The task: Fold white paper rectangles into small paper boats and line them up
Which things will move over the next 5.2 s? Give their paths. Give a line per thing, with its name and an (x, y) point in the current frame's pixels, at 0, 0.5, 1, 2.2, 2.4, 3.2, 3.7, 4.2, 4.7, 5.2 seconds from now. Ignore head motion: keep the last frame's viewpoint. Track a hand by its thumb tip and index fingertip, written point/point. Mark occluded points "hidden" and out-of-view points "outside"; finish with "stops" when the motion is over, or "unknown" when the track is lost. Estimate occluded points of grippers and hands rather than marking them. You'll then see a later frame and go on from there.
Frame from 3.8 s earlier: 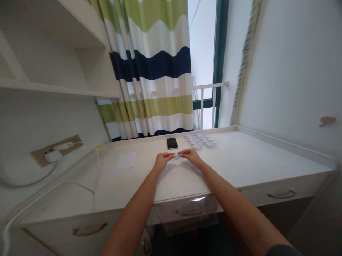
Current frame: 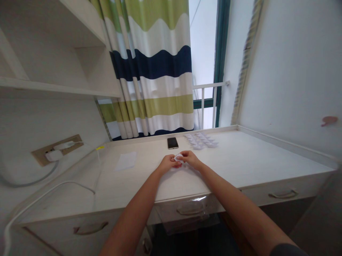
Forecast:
left hand: (183, 163)/(178, 161) (183, 164)/(179, 161) (181, 161)/(177, 158) (178, 156)/(177, 157) (176, 154)/(175, 155) (176, 153)/(171, 153) (178, 156)/(176, 155) (175, 155)/(173, 155) (176, 154)/(173, 152) (177, 156)/(177, 155)
right hand: (177, 158)/(178, 160) (178, 156)/(178, 159) (179, 154)/(178, 155) (177, 157)/(178, 158) (179, 155)/(179, 155) (184, 148)/(185, 149) (183, 149)/(183, 150) (180, 153)/(184, 152) (181, 152)/(185, 151) (178, 157)/(179, 156)

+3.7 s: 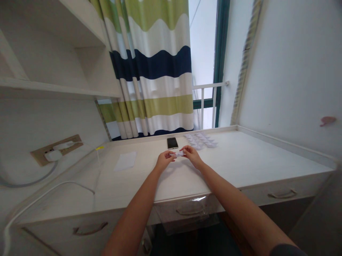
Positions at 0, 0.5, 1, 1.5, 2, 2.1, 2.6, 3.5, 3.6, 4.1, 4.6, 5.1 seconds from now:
left hand: (177, 156)/(176, 155) (175, 155)/(172, 155) (175, 154)/(172, 153) (177, 156)/(176, 155) (177, 157)/(176, 158) (178, 157)/(176, 158) (176, 155)/(176, 159) (170, 149)/(172, 154) (171, 150)/(173, 153) (168, 148)/(171, 153) (168, 148)/(171, 150) (176, 156)/(175, 152)
right hand: (182, 149)/(183, 150) (180, 154)/(184, 152) (181, 152)/(185, 151) (178, 157)/(179, 156) (178, 158)/(178, 157) (177, 157)/(178, 158) (177, 158)/(179, 157) (178, 157)/(179, 157) (179, 157)/(180, 157) (179, 153)/(178, 156) (180, 151)/(179, 154) (178, 154)/(176, 156)

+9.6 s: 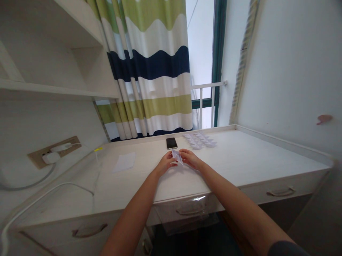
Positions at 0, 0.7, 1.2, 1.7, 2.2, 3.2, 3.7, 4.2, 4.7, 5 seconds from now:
folded white paper boat: (177, 158) (177, 158) (176, 158) (177, 155) (173, 152) (175, 149) (191, 137) (205, 130) (211, 125) (211, 126)
left hand: (178, 160)/(178, 153) (176, 161)/(178, 154) (176, 158)/(176, 154) (174, 152)/(174, 153) (168, 149)/(166, 151) (168, 148)/(168, 149) (184, 136)/(184, 136) (199, 130)/(199, 130) (206, 124)/(205, 125) (206, 126)/(206, 127)
right hand: (179, 154)/(179, 155) (179, 154)/(180, 155) (179, 155)/(179, 155) (179, 152)/(180, 154) (181, 151)/(181, 152) (182, 145)/(184, 146) (199, 134)/(199, 135) (212, 128)/(212, 129) (217, 123)/(218, 123) (217, 124)/(217, 124)

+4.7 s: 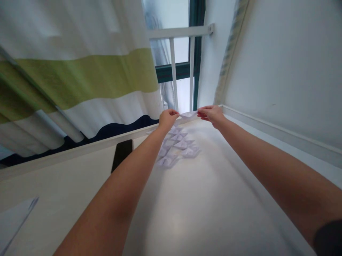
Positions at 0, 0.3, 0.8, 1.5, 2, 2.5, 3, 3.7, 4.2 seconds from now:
white paper rectangle: (13, 224) (13, 224) (13, 224) (13, 224) (13, 224) (13, 224) (13, 224) (47, 222) (33, 217)
left hand: (179, 115)/(178, 115) (180, 115)/(180, 116) (181, 119)/(181, 120) (181, 121)/(181, 121) (180, 119)/(180, 121) (170, 114)/(170, 117) (76, 152)/(87, 150) outside/(7, 224) outside
right hand: (197, 110)/(199, 111) (197, 110)/(198, 111) (195, 117)/(195, 117) (193, 118)/(194, 118) (195, 117)/(195, 118) (191, 111)/(189, 111) (102, 143)/(100, 146) (7, 230)/(23, 211) outside

